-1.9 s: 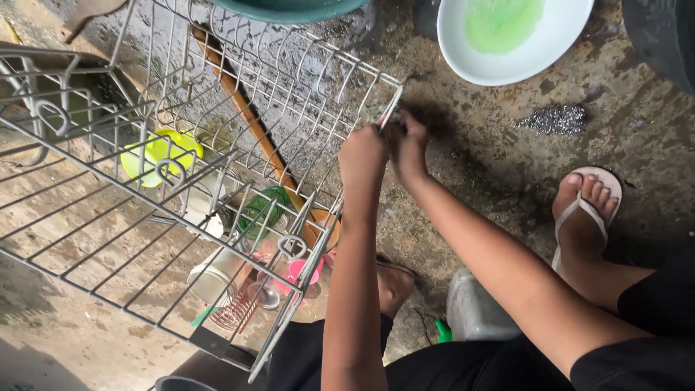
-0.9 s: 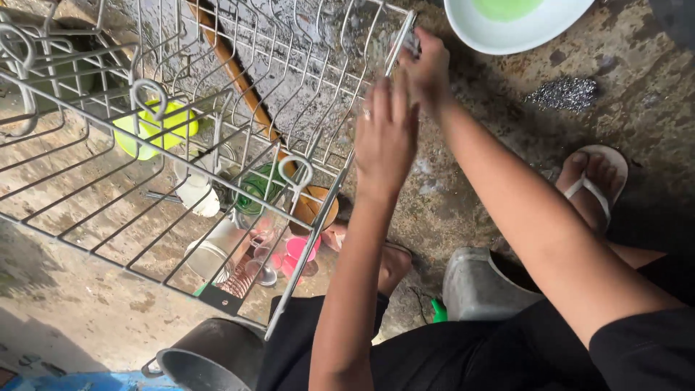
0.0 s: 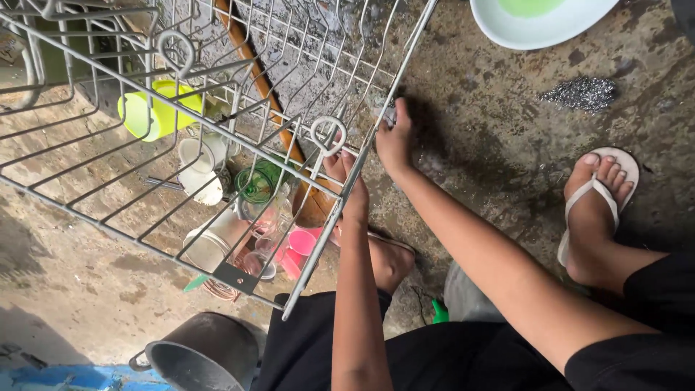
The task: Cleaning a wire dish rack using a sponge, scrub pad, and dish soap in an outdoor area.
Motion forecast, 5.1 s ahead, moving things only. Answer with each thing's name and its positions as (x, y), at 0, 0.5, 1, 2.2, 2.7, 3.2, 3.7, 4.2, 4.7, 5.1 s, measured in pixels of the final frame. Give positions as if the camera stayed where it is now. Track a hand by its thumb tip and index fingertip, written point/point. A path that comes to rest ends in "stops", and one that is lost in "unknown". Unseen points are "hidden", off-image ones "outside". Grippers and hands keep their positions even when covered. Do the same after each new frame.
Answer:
white wire dish rack: (201, 109) (209, 112) (207, 101) (237, 91) (221, 34) (226, 31) (295, 58) (254, 87) (237, 106) (245, 103)
soapy sponge and gray scrub pad bunch: (387, 115) (383, 120) (397, 113) (377, 124) (391, 110) (398, 97) (391, 117) (442, 64) (423, 71) (413, 59)
left hand: (343, 152)/(340, 138) (348, 149)/(351, 155) (347, 141)/(350, 150) (348, 138)/(351, 142) (350, 136)/(348, 133) (367, 152)/(358, 142) (365, 154)/(358, 136) (369, 134)/(363, 106) (379, 145)/(360, 123) (380, 142)/(367, 128)
right hand: (380, 112)/(393, 97) (374, 111)/(377, 107) (387, 114)/(389, 104) (368, 138)/(371, 142) (380, 91)/(370, 94) (389, 84)/(378, 87) (384, 118)/(379, 109) (443, 58)/(440, 41) (417, 80)/(417, 63) (415, 72)/(406, 56)

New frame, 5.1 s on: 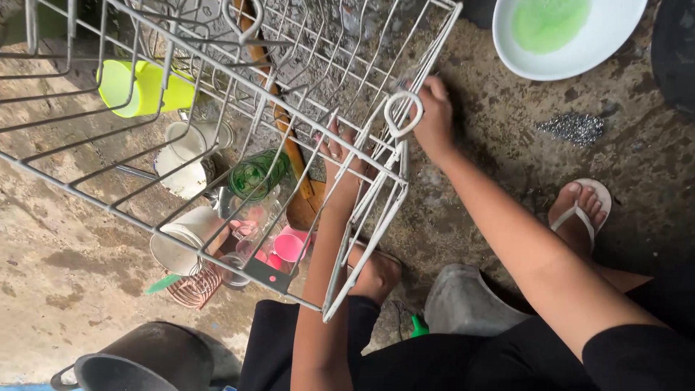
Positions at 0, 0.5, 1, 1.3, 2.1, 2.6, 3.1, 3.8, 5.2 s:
white wire dish rack: (244, 114) (241, 104) (232, 92) (228, 100) (229, 118) (223, 141) (224, 128) (240, 127) (299, 120)
soapy sponge and gray scrub pad bunch: (413, 96) (406, 136) (399, 150) (454, 70) (470, 76) (436, 99) (437, 106) (443, 82) (426, 227)
left hand: (373, 166)/(362, 152) (378, 156)/(364, 144) (374, 155)/(366, 143) (378, 159)/(354, 134) (434, 88)/(425, 68) (435, 121)/(426, 122) (424, 126)/(426, 119) (431, 102)/(430, 99) (285, 169)/(268, 151)
right hand: (412, 107)/(406, 92) (400, 142)/(396, 132) (404, 145)/(397, 144) (460, 62)/(465, 54) (461, 81)/(481, 66) (438, 114)/(453, 90) (446, 109)/(441, 102) (442, 95)/(443, 100) (416, 200)/(393, 175)

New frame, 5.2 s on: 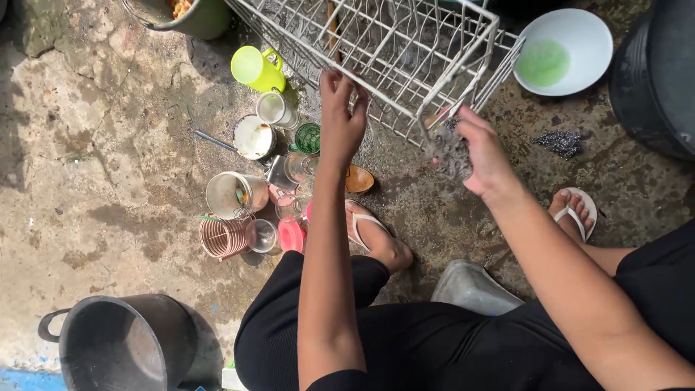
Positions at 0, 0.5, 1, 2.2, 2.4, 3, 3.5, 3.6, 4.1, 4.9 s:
white wire dish rack: (386, 54) (396, 47) (387, 94) (481, 104) (477, 105) (486, 105) (482, 112) (482, 110) (470, 117) (470, 118)
soapy sponge and gray scrub pad bunch: (453, 150) (425, 99) outside outside (598, 13) (551, 69) outside outside (486, 13) (491, 134)
left hand: (362, 94)/(356, 78) (319, 13)/(309, 7) (501, 139)/(481, 105) (419, 93)/(425, 130) (419, 92)/(421, 131) (395, 74)/(389, 78) (494, 77)/(467, 89) (490, 75)/(469, 88) (492, 83)/(475, 91) (482, 88)/(471, 94)

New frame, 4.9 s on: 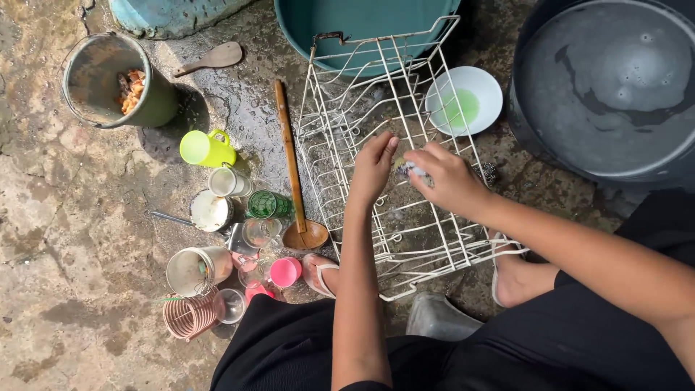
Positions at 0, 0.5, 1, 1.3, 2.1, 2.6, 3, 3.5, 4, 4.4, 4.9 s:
white wire dish rack: (396, 163) (397, 169) (394, 159) (392, 158) (393, 161) (392, 155) (385, 150) (379, 144) (379, 149) (359, 148) (321, 149)
soapy sponge and gray scrub pad bunch: (410, 172) (439, 150) (437, 204) (415, 184) (438, 187) (446, 173) (416, 147) (419, 148) (419, 146) (377, 155) (327, 172)
left hand: (398, 138)/(394, 145) (401, 141)/(393, 149) (398, 135)/(390, 141) (396, 135)/(391, 140) (398, 135)/(387, 145) (387, 131)/(377, 147) (388, 142)/(371, 139) (392, 148)/(381, 163) (382, 155)/(370, 171) (355, 156)/(340, 174) (295, 176)/(279, 174)
right hand: (410, 168)/(405, 148) (435, 142)/(435, 126) (432, 206)/(425, 187) (416, 193)/(409, 171) (430, 183)/(432, 163) (434, 167)/(439, 161) (411, 158)/(404, 135) (420, 162)/(399, 139) (420, 161)/(398, 144) (392, 163)/(361, 144) (350, 175)/(323, 160)

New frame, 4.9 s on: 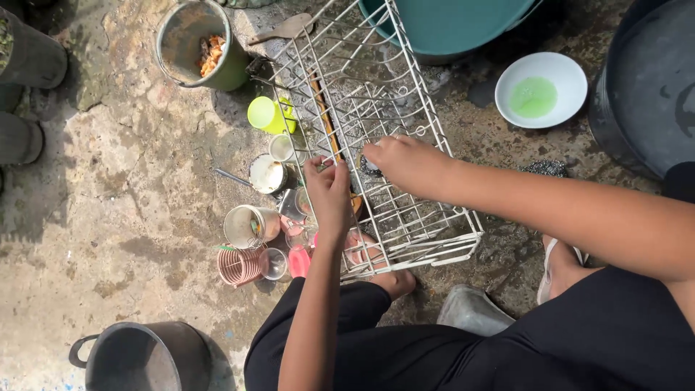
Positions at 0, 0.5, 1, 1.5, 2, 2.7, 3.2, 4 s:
soapy sponge and gray scrub pad bunch: (371, 164) (356, 135) (371, 160) (383, 181) (424, 181) (414, 201) (429, 199) (420, 227)
left hand: (340, 164)/(325, 160) (342, 165)/(343, 183) (342, 158)/(343, 176) (345, 156)/(348, 174) (350, 154)/(353, 176) (354, 152)/(356, 174) (350, 156)/(352, 177) (354, 152)/(358, 171)
right hand: (394, 170)/(370, 152) (373, 155)/(337, 132) (416, 155)/(413, 150) (395, 189)/(374, 172) (439, 180)/(432, 172) (412, 206)/(411, 180) (439, 203)/(425, 191) (414, 234)/(406, 207)

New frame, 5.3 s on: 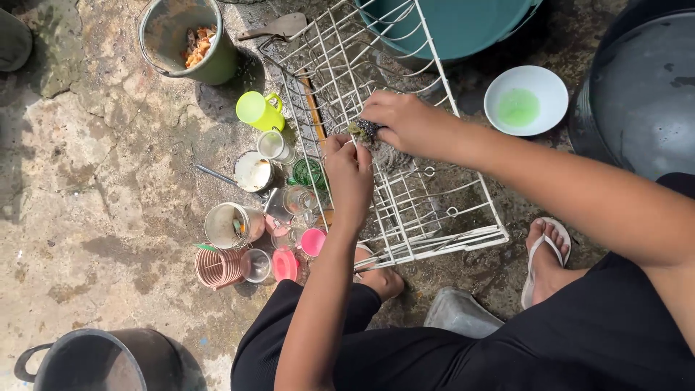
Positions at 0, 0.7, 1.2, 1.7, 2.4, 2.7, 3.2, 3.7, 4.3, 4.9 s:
soapy sponge and gray scrub pad bunch: (375, 139) (388, 113) (397, 95) (387, 120) (401, 88) (368, 101) (398, 94) (377, 92) (418, 108) (378, 68)
left hand: (360, 144)/(358, 157) (357, 146)/(356, 161) (352, 143)/(342, 156) (360, 148)/(358, 137) (362, 148)/(361, 139) (363, 149)/(362, 140) (362, 145)/(362, 136) (366, 147)/(366, 141) (374, 148)/(374, 137) (366, 153)/(368, 144)
right hand: (383, 132)/(367, 109) (428, 139)/(421, 136) (416, 105)/(401, 79) (393, 114)/(378, 101) (405, 87)/(391, 68) (375, 92)/(355, 74) (406, 85)/(385, 74) (387, 75)/(363, 61) (424, 95)/(421, 94) (389, 52)/(376, 28)

